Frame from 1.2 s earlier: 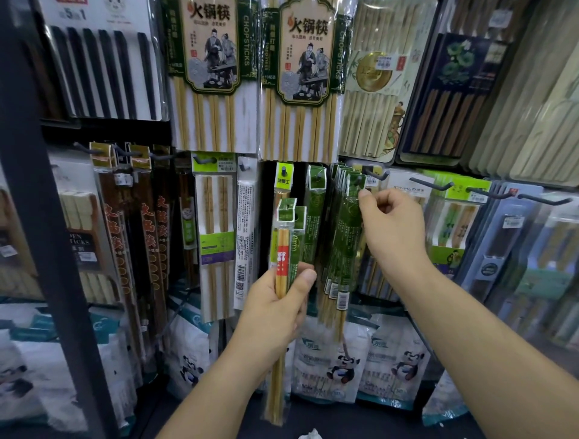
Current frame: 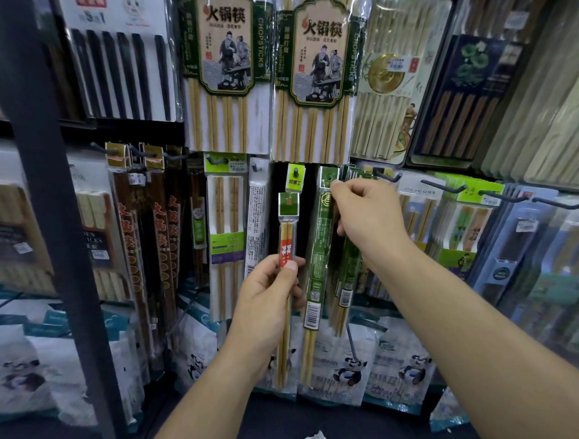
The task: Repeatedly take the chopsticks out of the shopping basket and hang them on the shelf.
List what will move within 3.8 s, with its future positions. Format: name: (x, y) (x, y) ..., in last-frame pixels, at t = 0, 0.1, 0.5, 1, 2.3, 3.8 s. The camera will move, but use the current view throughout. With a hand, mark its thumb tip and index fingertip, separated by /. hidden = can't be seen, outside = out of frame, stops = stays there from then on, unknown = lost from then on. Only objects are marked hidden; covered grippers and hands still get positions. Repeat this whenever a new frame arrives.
red-label bamboo chopstick pack: (285, 290) (285, 290) (285, 290) (293, 294) (319, 272) (311, 252)
green chopstick pack with barcode: (318, 272) (316, 272) (315, 272) (318, 250) hidden hidden
left hand: (290, 261)/(308, 262) (292, 260)/(310, 262) (293, 262)/(311, 262) (303, 258)/(320, 249) (321, 260)/(321, 244) (356, 230)/(335, 227)
right hand: (338, 182)/(347, 215) (339, 183)/(345, 213) (341, 183)/(350, 213) (328, 196)/(320, 211) (341, 174)/(331, 191) (370, 220)/(348, 217)

